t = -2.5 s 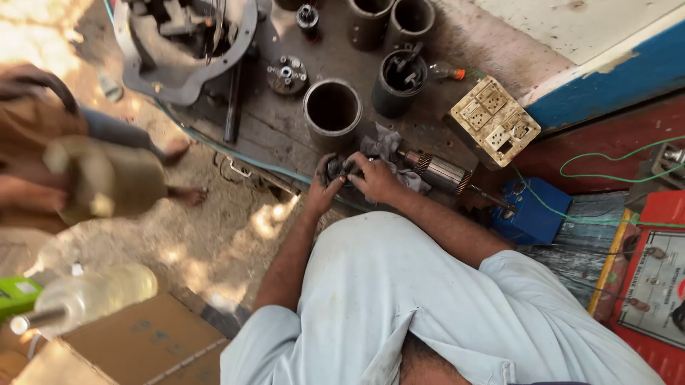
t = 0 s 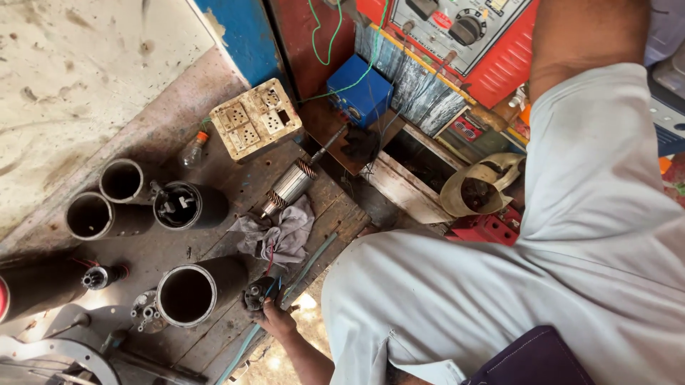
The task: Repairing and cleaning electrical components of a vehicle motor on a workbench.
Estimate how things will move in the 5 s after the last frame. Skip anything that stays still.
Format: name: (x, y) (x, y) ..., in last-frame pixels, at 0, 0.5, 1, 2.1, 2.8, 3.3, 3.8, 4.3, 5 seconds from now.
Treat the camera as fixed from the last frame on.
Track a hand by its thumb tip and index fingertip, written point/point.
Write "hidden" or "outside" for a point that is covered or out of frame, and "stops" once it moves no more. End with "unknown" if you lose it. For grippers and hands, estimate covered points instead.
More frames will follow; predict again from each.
black starter solenoid: (258, 294) (268, 321) (283, 312) (265, 330) stops
green test probe: hidden hidden (469, 141) (248, 337) (246, 366) (228, 366) (244, 355) (238, 341) (228, 356)
metal crocodile clamp: hidden hidden hidden (256, 266) hidden hidden hidden hidden (297, 263)
left hand: (276, 309)/(256, 298) (263, 290)/(243, 283) (290, 319)/(279, 312) (274, 329)/(252, 331) stops

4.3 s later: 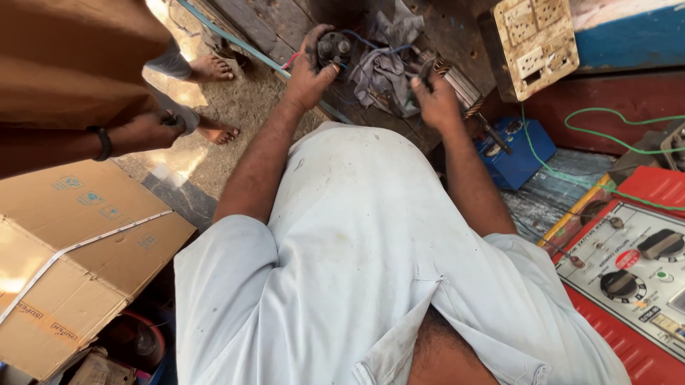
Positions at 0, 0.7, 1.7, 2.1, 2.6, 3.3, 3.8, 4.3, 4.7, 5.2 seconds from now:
green test probe: (424, 77) (416, 63) (416, 63) (416, 63) (416, 63) (416, 63) (416, 63) (416, 63) (417, 71) (426, 73)
metal crocodile clamp: hidden (388, 102) (480, 92) (422, 90) (382, 79) (361, 68) (361, 69) (362, 73) stops
left hand: (340, 69)/(330, 28) (338, 69)/(327, 29) (337, 64)/(325, 23) (338, 66)/(326, 23) (342, 69)/(326, 26) (342, 70)/(326, 27) (348, 72)/(330, 29) (351, 80)/(334, 29) (350, 84)/(342, 36) (349, 84)/(338, 35)
right hand: (413, 78)/(413, 66) (385, 109)/(392, 96) (491, 85)/(477, 78) (429, 88)/(407, 84) (374, 100)/(393, 74) (359, 85)/(375, 67) (361, 83)/(374, 59) (359, 92)/(371, 60) (393, 70)/(414, 30) (420, 71)/(447, 56)

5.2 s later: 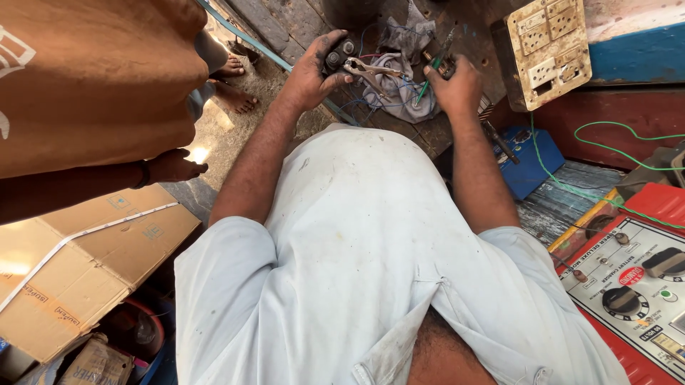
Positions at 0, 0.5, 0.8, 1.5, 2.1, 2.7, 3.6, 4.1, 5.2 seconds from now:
black starter solenoid: (338, 56) (336, 55) (333, 49) (335, 47) (331, 41) (330, 50) (325, 48) (337, 50) (340, 47)
green test probe: (432, 73) (439, 68) (441, 69) (437, 68) (475, 69) (460, 61) stops
metal crocodile clamp: (370, 75) (362, 76) (353, 78) (350, 78) (341, 73) (341, 81) (340, 78) (349, 82) (350, 80)
red-tipped wire lead: (369, 56) (369, 56) (369, 56) (369, 56) (369, 56) (360, 63) (351, 43) stops
left hand: (354, 81)/(346, 32) (352, 82)/(344, 31) (340, 74)/(333, 27) (338, 75)/(336, 24) (339, 73)/(329, 21) (333, 78)/(332, 28) (331, 74)/(327, 26) (339, 78)/(338, 28) (339, 77)/(338, 27)
right hand: (426, 71)/(454, 57) (427, 77)/(457, 52) (425, 79)/(462, 47) (421, 81)/(459, 37) (461, 77)/(502, 42) (372, 70)/(369, 60) (389, 23)/(386, 23) (362, 43)/(363, 38) (364, 43)/(364, 40)

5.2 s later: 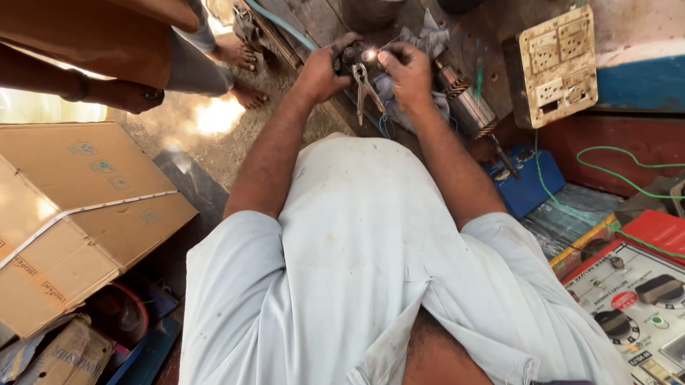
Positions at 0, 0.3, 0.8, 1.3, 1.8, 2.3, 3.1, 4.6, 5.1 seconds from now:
right hand: (383, 55)/(383, 52) (395, 50)/(395, 46) (400, 47)/(401, 43) (384, 58)/(385, 54) (379, 68)/(381, 64) (398, 48)/(399, 47) (404, 47)/(405, 44) (402, 43)/(399, 43) (392, 41)/(390, 33)

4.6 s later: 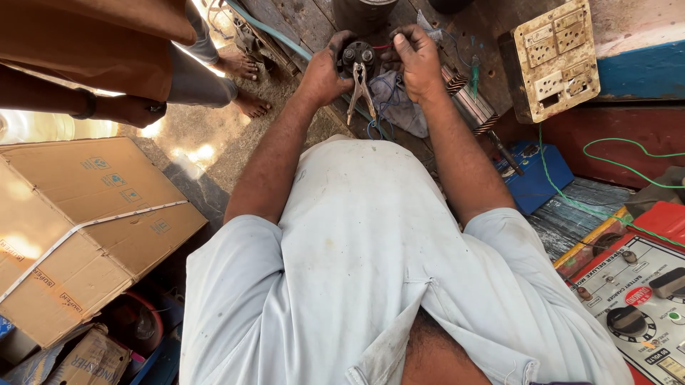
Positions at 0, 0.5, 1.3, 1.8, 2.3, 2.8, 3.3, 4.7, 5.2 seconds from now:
black starter solenoid: (358, 57) (363, 57) (359, 60) (358, 58) (360, 61) (360, 70) stops
metal crocodile clamp: (360, 90) (362, 90) (364, 93) (362, 92) (369, 94) (371, 105) stops
red-tipped wire lead: (382, 47) (377, 37) (373, 38) (370, 36) (386, 56) (388, 66) (389, 70) (378, 53) (369, 39)
left hand: (358, 82)/(351, 32) (362, 83)/(356, 35) (361, 85)/(352, 34) (360, 86)/(351, 34) (360, 87)/(351, 37) (366, 94)/(355, 48) (365, 94)/(354, 46) (367, 93)/(354, 47) (364, 99)/(360, 47)
right hand: (395, 36)/(393, 36) (386, 34)/(383, 26) (394, 30)/(386, 33) (386, 39)/(385, 31) (409, 46)/(403, 52) (414, 45)/(410, 56) (413, 47)/(410, 57) (404, 49)/(408, 48) (370, 43)/(370, 25)

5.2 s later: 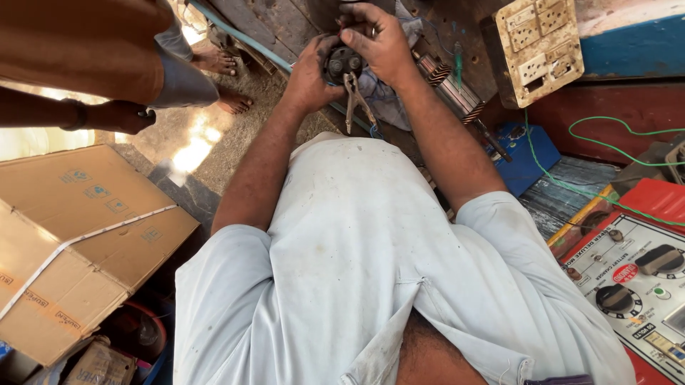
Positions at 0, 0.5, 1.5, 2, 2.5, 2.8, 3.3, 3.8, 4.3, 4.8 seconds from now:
black starter solenoid: (344, 64) (334, 56) (320, 62) (303, 70) (298, 82) (310, 84) (315, 80) stops
green test probe: (458, 64) (458, 64) (481, 81) (483, 85) (361, 138) (364, 140) (368, 114) (366, 117) (367, 118) (371, 114)
metal crocodile clamp: (354, 99) (348, 89) (347, 91) (335, 86) (327, 90) (343, 80) (350, 70) (350, 70) (354, 70) (347, 57)
red-tipped wire lead: (345, 29) (280, 72) stops
left hand: (348, 90)/(339, 37) (341, 82)/(325, 33) (335, 87)/(310, 44) (324, 87)/(290, 56) (322, 95)/(287, 63) (333, 101)/(299, 67) (339, 95)/(290, 65) (341, 94)/(292, 66) (336, 102)/(301, 64) (342, 101)/(301, 72)
right hand: (348, 32)/(347, 14) (478, 75)/(459, 48) (483, 99)/(492, 66) (522, 103)/(502, 79) (357, 147)/(351, 137) (357, 150)/(351, 134) (362, 116)/(354, 106) (357, 116)/(351, 107) (356, 118)/(351, 107) (362, 113)/(356, 105)

